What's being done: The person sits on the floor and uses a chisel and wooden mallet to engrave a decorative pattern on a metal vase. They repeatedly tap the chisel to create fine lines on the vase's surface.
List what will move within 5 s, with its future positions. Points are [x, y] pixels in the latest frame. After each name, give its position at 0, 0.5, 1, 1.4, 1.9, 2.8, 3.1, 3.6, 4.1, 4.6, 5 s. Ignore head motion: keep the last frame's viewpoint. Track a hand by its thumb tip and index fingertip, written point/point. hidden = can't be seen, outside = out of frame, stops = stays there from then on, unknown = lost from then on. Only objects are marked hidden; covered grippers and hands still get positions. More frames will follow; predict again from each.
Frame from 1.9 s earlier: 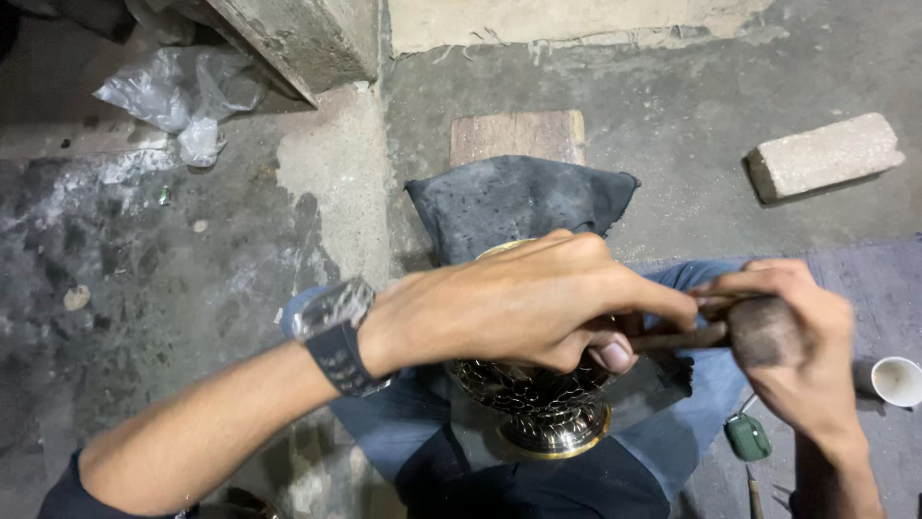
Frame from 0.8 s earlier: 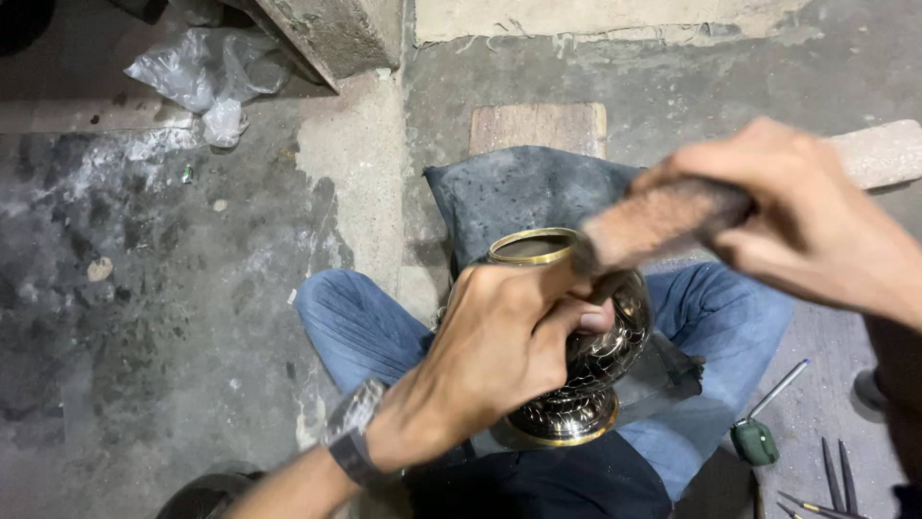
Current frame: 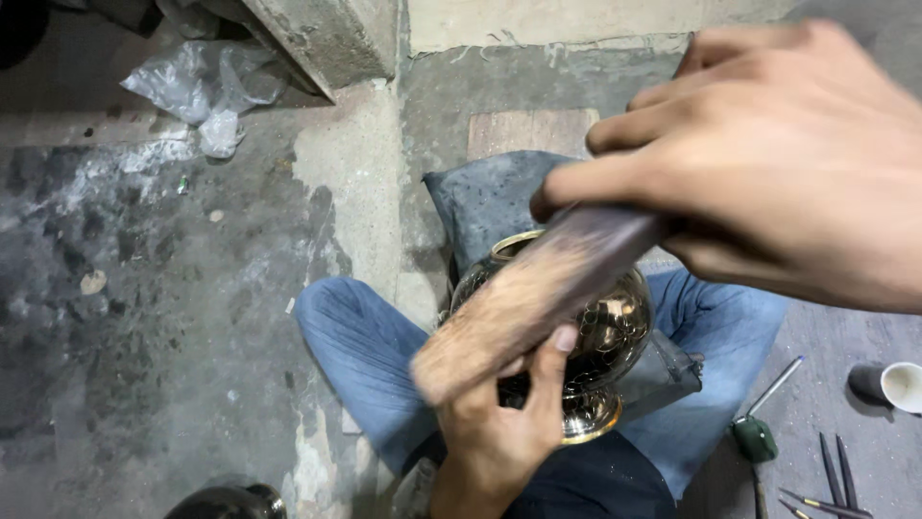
small engraving chisel: [582, 296] [634, 294] [680, 329] [695, 358] [691, 412] [661, 331] [650, 315] [620, 306] [553, 318] [525, 338] [494, 273]
wooden stick mallet: [545, 291] [820, 300] [823, 307] [830, 345] [801, 420] [754, 304] [852, 227] [732, 257] [527, 249] [530, 276] [790, 276]
left hand: [558, 329]/[540, 301] [608, 318]/[647, 289] [633, 346]/[695, 318] [601, 352]/[721, 333] [634, 386]/[719, 391] [599, 348]/[668, 316] [601, 339]/[652, 301] [590, 332]/[620, 298] [558, 315]/[557, 295] [533, 339]/[522, 324] [518, 310]/[510, 270]
right hand: [672, 216]/[580, 179] [730, 337]/[736, 303] [800, 295]/[815, 272] [767, 321]/[795, 312] [766, 363]/[811, 364] [754, 285]/[746, 243] [780, 210]/[791, 207] [738, 247]/[709, 210] [626, 163]/[551, 122] [597, 199]/[537, 176] [739, 232]/[754, 223]

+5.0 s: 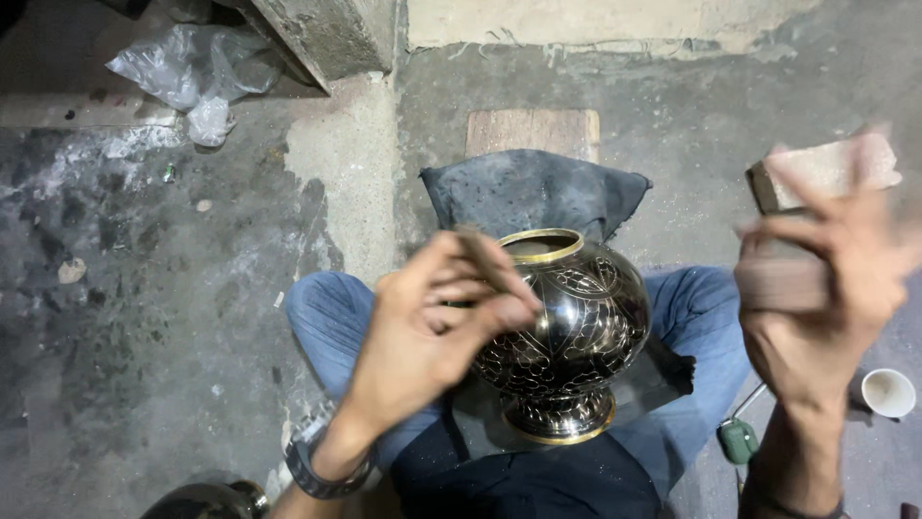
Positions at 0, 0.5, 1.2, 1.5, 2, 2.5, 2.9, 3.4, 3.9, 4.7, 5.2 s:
small engraving chisel: [493, 271] [690, 346] [695, 390] [689, 414] [690, 403] [670, 353] [665, 345] [619, 318] [556, 321] [591, 315] [613, 311]
wooden stick mallet: [785, 281] [844, 324] [838, 391] [768, 434] [851, 410] [878, 349] [793, 337] [770, 266] [652, 205] [533, 306] [830, 310]
left hand: [516, 309]/[508, 269] [581, 346]/[716, 318] [612, 374]/[719, 374] [628, 388]/[702, 405] [608, 376]/[717, 381] [586, 355]/[694, 334] [606, 357]/[685, 338] [554, 352]/[609, 295] [544, 326]/[558, 298] [517, 349]/[508, 329] [591, 329]/[640, 303]
right hand: [736, 236]/[752, 228] [761, 315]/[767, 317] [744, 348]/[799, 326] [726, 373]/[757, 377] [744, 352]/[782, 342] [836, 310]/[831, 313] [772, 329]/[771, 283] [734, 272]/[710, 245] [699, 208]/[627, 169] [620, 252]/[512, 206] [738, 313]/[761, 297]

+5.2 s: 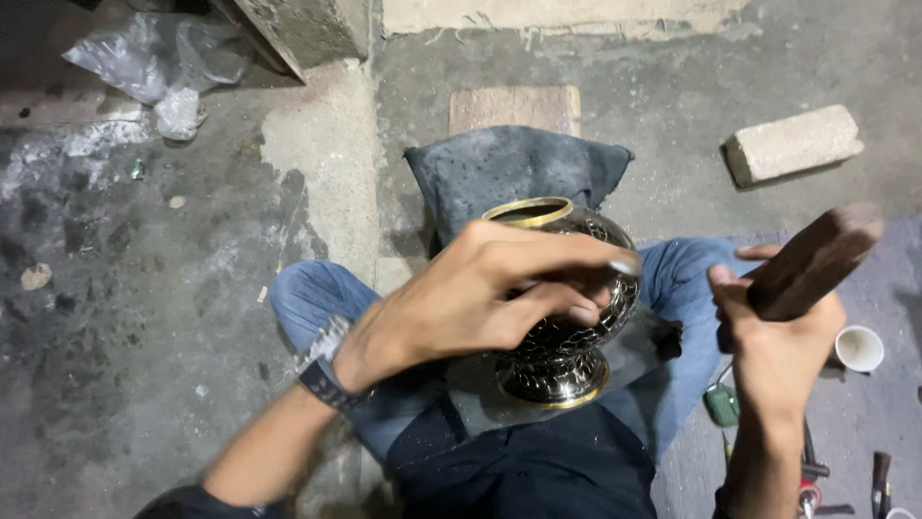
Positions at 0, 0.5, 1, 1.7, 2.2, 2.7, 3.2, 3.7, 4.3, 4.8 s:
small engraving chisel: [605, 274] [669, 323] [676, 355] [670, 374] [641, 308] [587, 285] [593, 286] [626, 312] [628, 293] [637, 316]
wooden stick mallet: [807, 268] [773, 291] [835, 373] [778, 393] [848, 307] [821, 225] [903, 166] [782, 281] [825, 335] [858, 281]
left hand: [585, 293]/[631, 263] [568, 312]/[695, 301] [606, 340]/[715, 333] [574, 337]/[682, 344] [570, 309]/[663, 299] [571, 308]/[585, 264] [549, 298]/[587, 267] [543, 330]/[619, 300] [587, 305]/[654, 293] [560, 332]/[648, 307]
right hand: [720, 278]/[741, 261] [723, 288]/[746, 279] [742, 307]/[760, 307] [751, 315]/[769, 321] [768, 278]/[800, 256] [721, 249]/[739, 218] [818, 153]/[814, 130] [753, 253]/[762, 212] [726, 309]/[772, 274] [822, 273]/[845, 247]

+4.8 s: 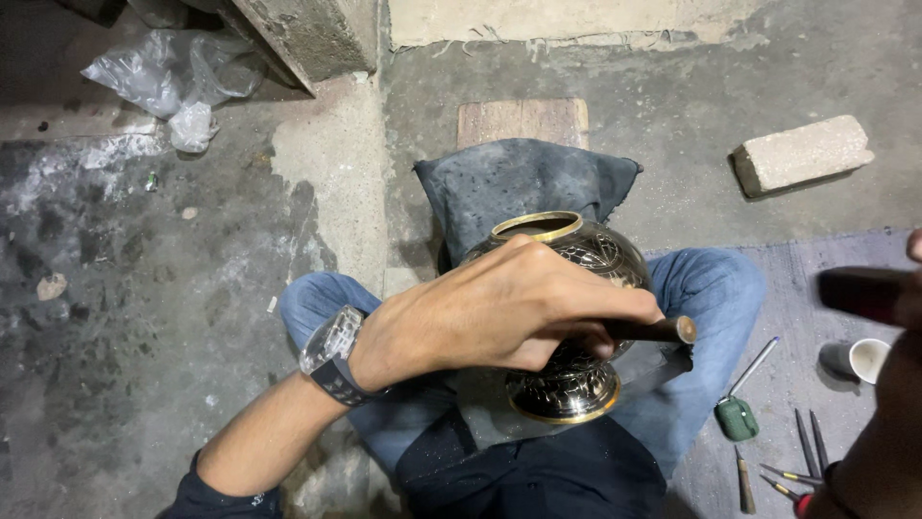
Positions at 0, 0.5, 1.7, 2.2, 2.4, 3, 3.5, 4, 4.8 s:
small engraving chisel: [648, 330] [424, 205] [410, 226] [480, 239] [539, 227] [547, 231] [577, 219] [613, 222] [687, 305]
wooden stick mallet: [872, 294] [786, 265] [874, 275] [828, 265] [780, 203] [590, 145] [610, 68] [704, 143] [783, 305]
left hand: [570, 345]/[659, 321] [451, 214]/[442, 188] [423, 225]/[415, 214] [512, 256]/[500, 229] [572, 252]/[551, 225] [561, 254]/[555, 228] [566, 250]/[582, 231] [603, 254]/[622, 204] [622, 304]/[698, 289]
right hand: [835, 285]/[857, 259] [700, 275]/[724, 252] [791, 250]/[809, 245] [750, 271]/[780, 264] [730, 242]/[753, 223] [661, 135]/[628, 83] [682, 148]/[651, 102] [718, 186]/[712, 142] [748, 303]/[781, 265]

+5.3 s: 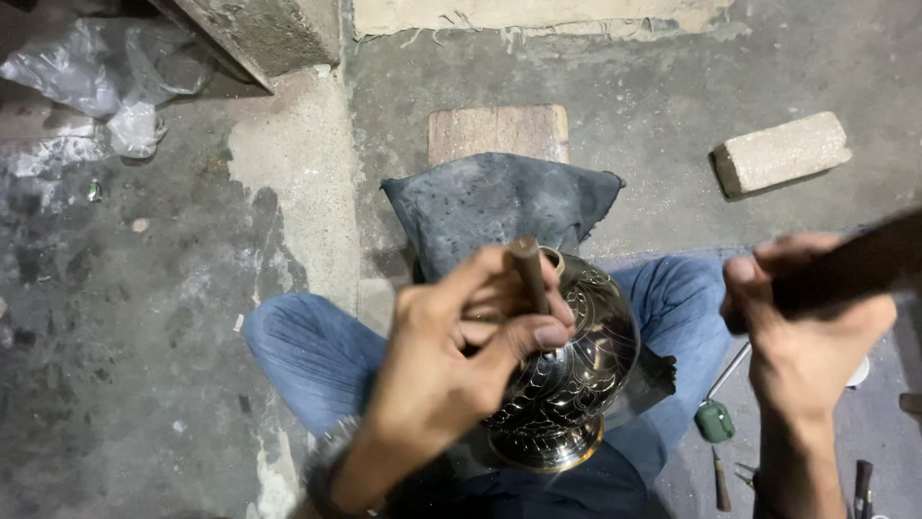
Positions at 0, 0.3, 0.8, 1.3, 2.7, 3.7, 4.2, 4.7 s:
small engraving chisel: [534, 281] [538, 278] [524, 293] [532, 298] [662, 335] [558, 298] [557, 302] [540, 336]
wooden stick mallet: [836, 274] [745, 156] [524, 198] [535, 221] [792, 314] [820, 227] [584, 141] [589, 245]
left hand: [549, 300]/[557, 275] [542, 308]/[551, 274] [555, 324]/[541, 278] [549, 322]/[539, 307] [621, 357]/[664, 331] [547, 317]/[564, 270] [550, 332]/[544, 282] [544, 344]/[542, 304]
right hand: [742, 269]/[764, 257] [669, 218]/[673, 172] [645, 162]/[587, 138] [638, 190]/[591, 154] [749, 304]/[758, 274] [738, 229]/[750, 193] [667, 221]/[609, 181] [664, 217]/[558, 175]

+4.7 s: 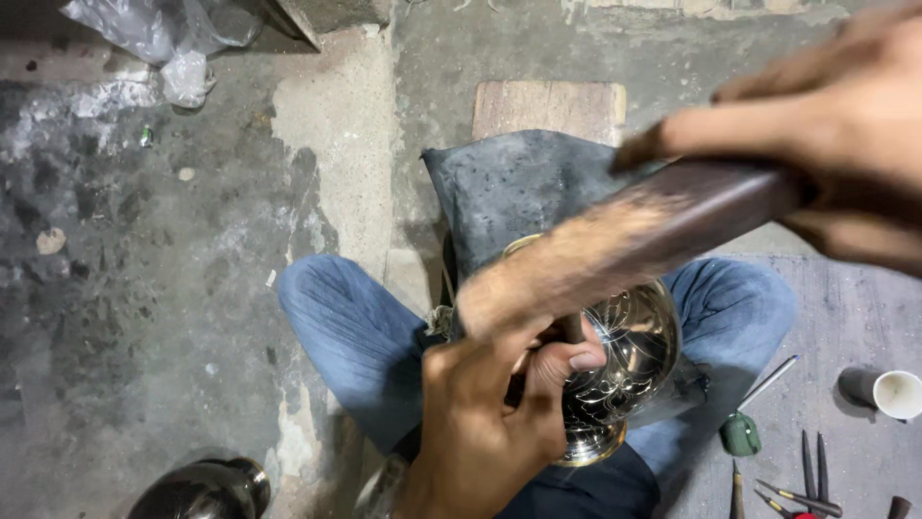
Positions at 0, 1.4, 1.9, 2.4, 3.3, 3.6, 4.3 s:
small engraving chisel: [572, 329] [718, 431] [598, 306] [618, 323] [616, 333] [676, 350] [616, 321]
wooden stick mallet: [634, 238] [881, 445] [866, 277] [706, 246] [702, 261] [862, 247] [776, 247]
left hand: [574, 337]/[578, 295] [609, 388]/[734, 398] [581, 327]/[594, 262] [570, 345]/[605, 302] [571, 368]/[600, 328] [564, 367]/[660, 347] [565, 350]/[612, 294]
right hand: [722, 217]/[611, 159] [753, 370]/[810, 353] [816, 267]/[845, 231] [740, 248]/[739, 184] [735, 245]/[736, 159] [764, 268]/[790, 200] [748, 224]/[765, 216]

